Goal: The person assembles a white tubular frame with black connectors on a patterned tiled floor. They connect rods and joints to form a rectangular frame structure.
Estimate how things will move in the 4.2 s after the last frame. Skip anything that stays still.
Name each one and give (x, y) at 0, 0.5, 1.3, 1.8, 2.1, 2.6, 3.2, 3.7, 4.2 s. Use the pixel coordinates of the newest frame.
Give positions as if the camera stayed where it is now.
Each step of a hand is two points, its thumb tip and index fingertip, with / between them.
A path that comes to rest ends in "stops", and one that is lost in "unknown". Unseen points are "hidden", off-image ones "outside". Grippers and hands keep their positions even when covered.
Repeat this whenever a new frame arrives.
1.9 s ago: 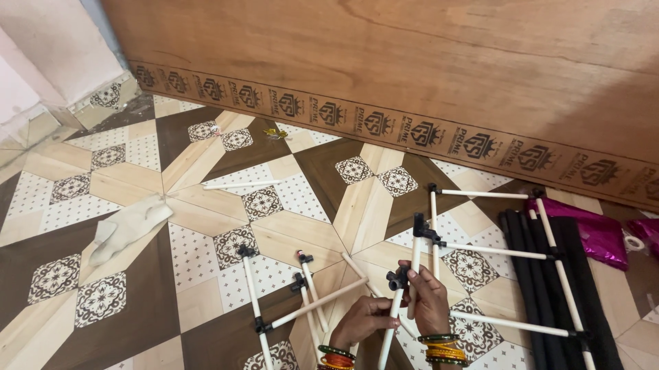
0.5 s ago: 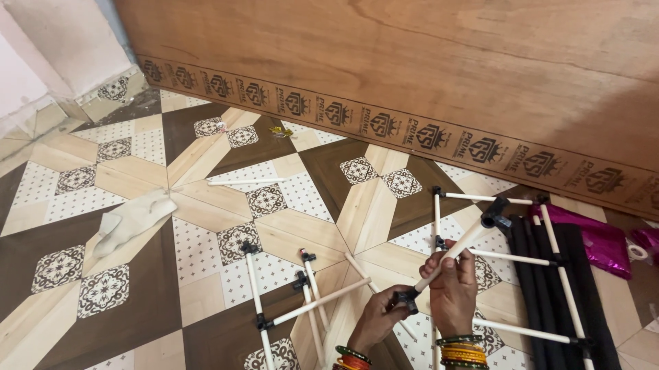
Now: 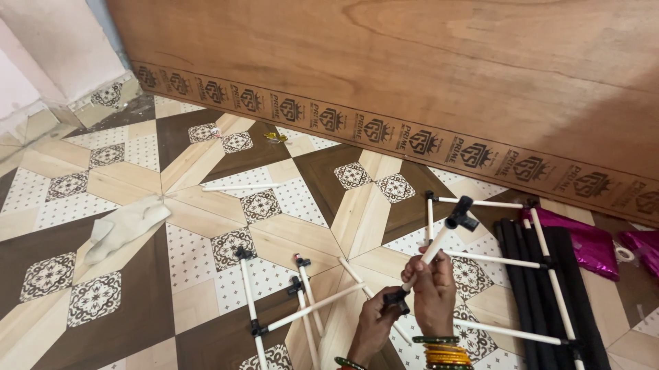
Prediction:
white rod with black end connector: (432, 250) (407, 239) (376, 233) (358, 230) (353, 229) (352, 234) (348, 246) (347, 248) (345, 251)
white rod with black joint: (397, 301) (394, 336) (393, 328) (383, 319) (378, 315) (389, 321) (389, 329) (371, 289) (371, 295)
partial white tube frame with crossbar: (259, 330) (259, 330) (265, 325) (261, 330) (260, 334) (257, 336) (256, 335) (254, 338) (253, 342)
left hand: (402, 307)/(404, 290) (402, 298)/(407, 292) (367, 290)/(371, 282) (364, 288)/(367, 281) (360, 288)/(359, 272) (359, 291)/(359, 280) (354, 294)/(355, 281) (344, 292)/(345, 288) (353, 297)/(354, 298)
right hand: (418, 261)/(419, 249) (393, 279)/(392, 270) (378, 269)/(377, 262) (371, 271)/(370, 261) (368, 268)/(369, 260) (381, 265)/(367, 272) (372, 279)/(365, 292) (369, 289)/(365, 283) (369, 294)/(367, 280)

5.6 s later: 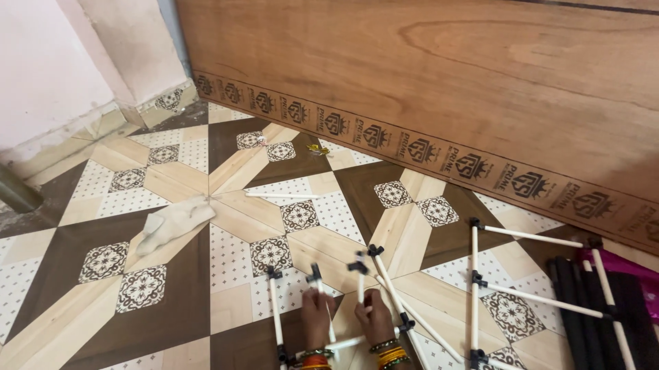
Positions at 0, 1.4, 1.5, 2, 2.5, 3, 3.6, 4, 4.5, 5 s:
white rod with black end connector: (388, 285) (388, 285) (388, 285) (388, 285) (392, 247) (400, 248) (400, 248) (380, 232) (375, 227) (372, 226)
white rod with black joint: (419, 351) (419, 351) (419, 351) (419, 351) (422, 312) (432, 309) (432, 309) (406, 288) (405, 285) (404, 283)
partial white tube frame with crossbar: (284, 358) (284, 358) (284, 358) (284, 358) (300, 309) (308, 308) (308, 308) (285, 297) stops
white rod with red-tagged black connector: (361, 291) (441, 333) (446, 345) (428, 347) (436, 307) (466, 362) outside (452, 351) (452, 356) (444, 354)
white rod with black connector: (324, 303) (387, 323) (335, 325) (277, 345) (283, 333) (425, 329) (436, 328) (410, 345) stops
left hand: (324, 293)/(323, 293) (390, 317)/(381, 304) (344, 316)/(331, 311) (290, 339)/(280, 345) (293, 327)/(288, 328) (431, 331)/(423, 339) (439, 334)/(428, 338) (418, 319)/(421, 318) (419, 312)/(422, 311) (419, 306)/(421, 307)
right hand: (358, 305)/(365, 297) (432, 350)/(439, 342) (440, 361)/(446, 355) (420, 361)/(431, 359) (429, 316)/(436, 311) outside outside (459, 369)/(455, 363) outside/(458, 368) (447, 369)/(450, 359)

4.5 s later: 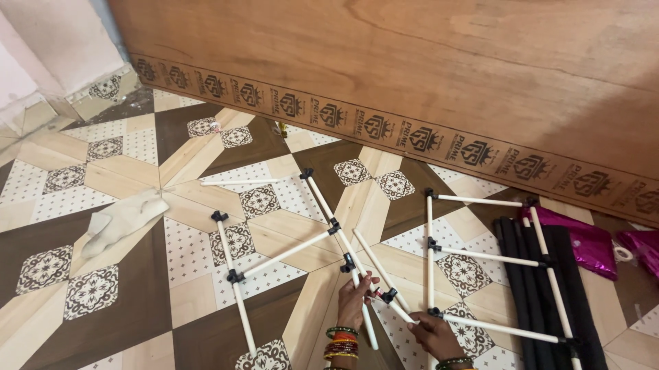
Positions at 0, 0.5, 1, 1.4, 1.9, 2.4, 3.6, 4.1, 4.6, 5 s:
white rod with black end connector: (320, 199) (316, 198) (322, 194) (320, 196) (325, 199) (329, 200) (329, 200) (333, 195) (328, 197) (327, 197)
partial white tube frame with crossbar: (236, 277) (234, 278) (238, 267) (234, 261) (237, 257) (242, 258) (262, 252) (263, 235) stops
white rod with red-tagged black connector: (402, 311) (394, 310) (384, 309) (375, 309) (375, 310) (380, 312) (402, 315) stops
white rod with black connector: (362, 304) (364, 301) (361, 300) (354, 300) (356, 300) (347, 307) (325, 323) (315, 333) (307, 330) (300, 327)
left hand: (370, 276)/(373, 275) (370, 270)/(373, 272) (369, 270)/(371, 273) (362, 269)/(364, 272) (364, 272)/(365, 275) (350, 277)/(353, 280) (280, 297)/(270, 304) (278, 288)/(285, 292) (278, 290)/(286, 285) (281, 291)/(288, 285)
right hand: (410, 325)/(408, 322) (398, 323)/(401, 315) (386, 322)/(390, 315) (384, 317)/(389, 309) (379, 327)/(382, 316) (385, 323)/(387, 311) (335, 332)/(329, 332) (322, 340)/(315, 338) (312, 335)/(306, 338) (304, 335)/(298, 339)

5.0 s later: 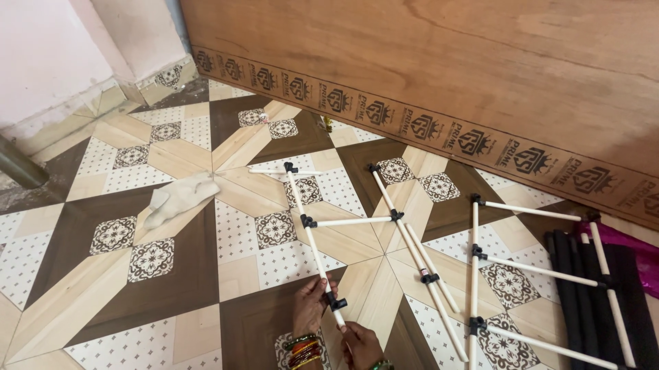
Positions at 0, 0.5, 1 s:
right hand: (344, 327)/(337, 331) (343, 321)/(336, 325) (356, 322)/(350, 325)

